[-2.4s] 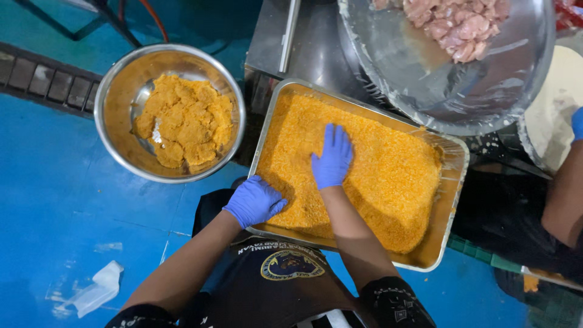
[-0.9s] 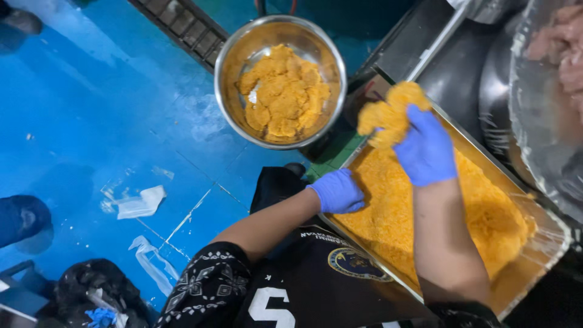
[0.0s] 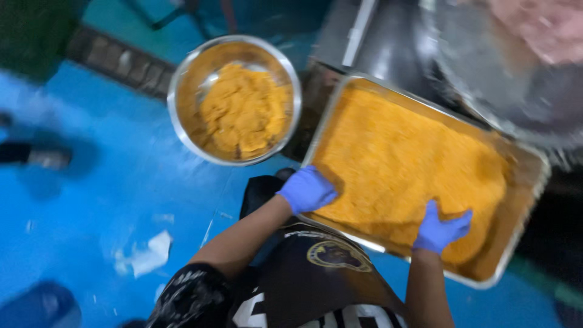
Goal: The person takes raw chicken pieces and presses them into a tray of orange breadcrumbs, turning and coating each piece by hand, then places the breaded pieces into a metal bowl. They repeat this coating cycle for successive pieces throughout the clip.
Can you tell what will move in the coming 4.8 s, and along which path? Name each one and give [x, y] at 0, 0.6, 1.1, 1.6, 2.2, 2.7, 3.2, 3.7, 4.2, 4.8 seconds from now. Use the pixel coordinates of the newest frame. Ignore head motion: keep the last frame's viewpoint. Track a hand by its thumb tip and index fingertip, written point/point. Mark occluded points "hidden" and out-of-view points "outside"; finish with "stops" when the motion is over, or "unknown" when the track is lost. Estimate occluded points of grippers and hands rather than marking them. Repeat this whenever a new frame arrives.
rectangular metal tray of breadcrumbs: [419, 178] [400, 187] [404, 189] [409, 191] [412, 190] [411, 188] [411, 187] [416, 183] stops
breaded chicken piece: hidden hidden hidden [401, 161] hidden hidden [406, 169] [378, 160] hidden hidden
right hand: [434, 199]/[467, 205] [490, 228]/[473, 197] [459, 199]/[447, 188] [397, 200]/[409, 189] [377, 171]/[411, 154] [373, 187]/[407, 154] [399, 168]/[405, 164] [383, 192]/[397, 181] [360, 175]/[388, 152] [353, 167]/[374, 135]

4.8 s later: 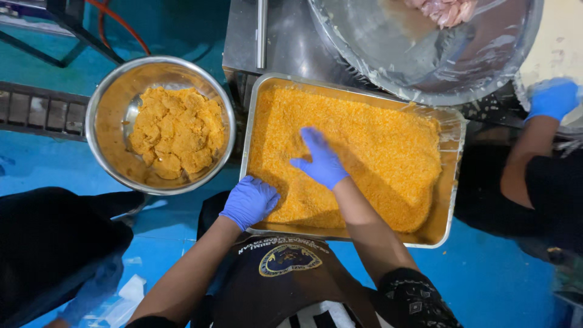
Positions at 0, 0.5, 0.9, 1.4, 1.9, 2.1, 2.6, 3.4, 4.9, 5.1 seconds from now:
breaded chicken piece: hidden [314, 142] [333, 124] hidden hidden hidden hidden hidden hidden hidden
right hand: [288, 162]/[300, 126] [313, 149]/[316, 134] [335, 129]/[341, 124] [262, 125]/[264, 106] [405, 151]/[434, 140] [386, 152]/[427, 127] [406, 143]/[413, 143] [381, 141]/[392, 133] [263, 161]/[278, 120] [267, 167]/[276, 121]

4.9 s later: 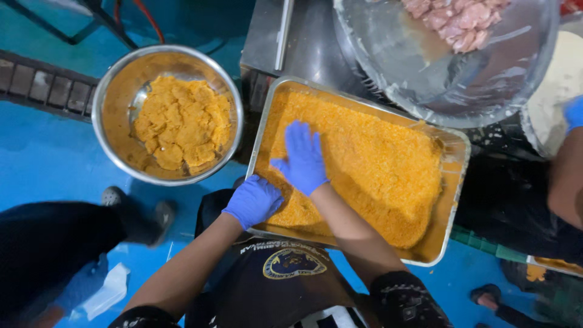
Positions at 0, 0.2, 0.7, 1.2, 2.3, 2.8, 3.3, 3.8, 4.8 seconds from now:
rectangular metal tray of breadcrumbs: [356, 170] [355, 169] [352, 170] [344, 169] [349, 166] [350, 168] stops
breaded chicken piece: hidden hidden [310, 147] [345, 137] hidden hidden hidden [315, 129] hidden
right hand: [270, 165]/[289, 127] [274, 172]/[287, 128] [304, 154]/[311, 134] [362, 133]/[366, 131] [314, 157]/[321, 140] [272, 167]/[290, 129] [302, 177]/[303, 129] [317, 134]/[317, 125] [360, 159]/[383, 153]

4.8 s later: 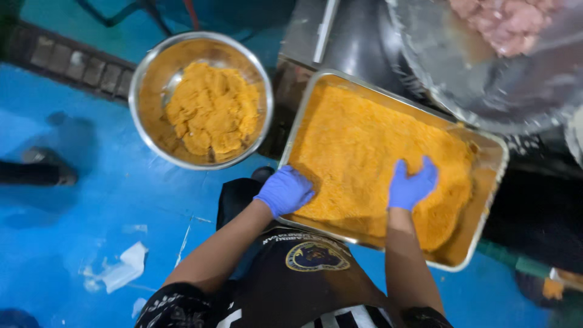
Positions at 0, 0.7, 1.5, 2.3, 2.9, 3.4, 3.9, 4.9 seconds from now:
rectangular metal tray of breadcrumbs: [391, 169] [381, 183] [384, 181] [391, 178] [393, 174] stops
breaded chicken piece: hidden hidden [383, 191] [365, 153] [355, 148] [346, 144] stops
right hand: [400, 160]/[425, 155] [397, 169]/[389, 164] [379, 191]/[382, 185] [381, 163]/[391, 148] [309, 169]/[331, 133] [365, 160]/[374, 148] [355, 146]/[371, 127] [342, 155]/[349, 128]

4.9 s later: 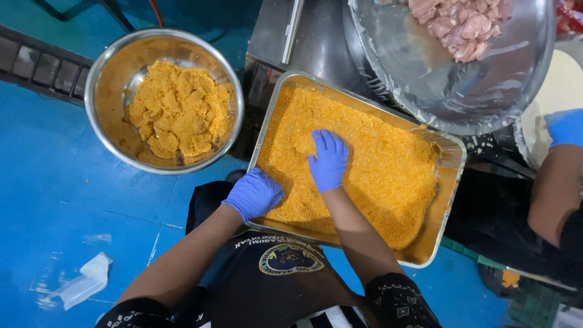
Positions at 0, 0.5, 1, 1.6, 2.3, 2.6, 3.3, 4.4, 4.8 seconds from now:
rectangular metal tray of breadcrumbs: [354, 169] [354, 168] [354, 167] [354, 167] [348, 168] [348, 167] [351, 168] [327, 162] [321, 169]
left hand: [280, 197]/[270, 193] [281, 197]/[270, 194] [281, 196]/[270, 193] [282, 194]/[269, 191] [282, 195]/[270, 192] [282, 196]/[270, 193] [282, 196]/[270, 193] [251, 197]/[243, 194] [250, 194]/[248, 184]
right hand: [309, 155]/[314, 128] [353, 127]/[361, 121] [354, 124]/[363, 119] [285, 165]/[302, 128] [305, 147]/[316, 134] [322, 161]/[325, 142] [313, 149]/[328, 136] [273, 138]/[290, 122] [302, 189]/[312, 174]

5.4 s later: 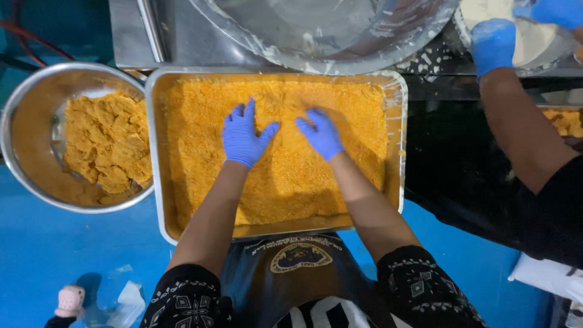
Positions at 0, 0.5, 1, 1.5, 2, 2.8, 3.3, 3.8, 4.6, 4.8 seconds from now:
left hand: [276, 127]/[249, 100] [272, 170]/[270, 144] [282, 177]/[253, 157] [270, 167]/[264, 142] [251, 156]/[234, 124] [233, 161]/[206, 132] [223, 185]/[222, 170] [217, 205]/[215, 195] [223, 222]/[219, 216] [223, 229]/[216, 228]
right hand: [295, 117]/[303, 105] [326, 160]/[324, 141] [311, 158]/[292, 163] [317, 154]/[322, 135] [293, 126]/[293, 112] [240, 215]/[230, 186] [298, 186]/[310, 154] [263, 166]/[263, 158] [235, 199]/[224, 190] [239, 192]/[235, 183]

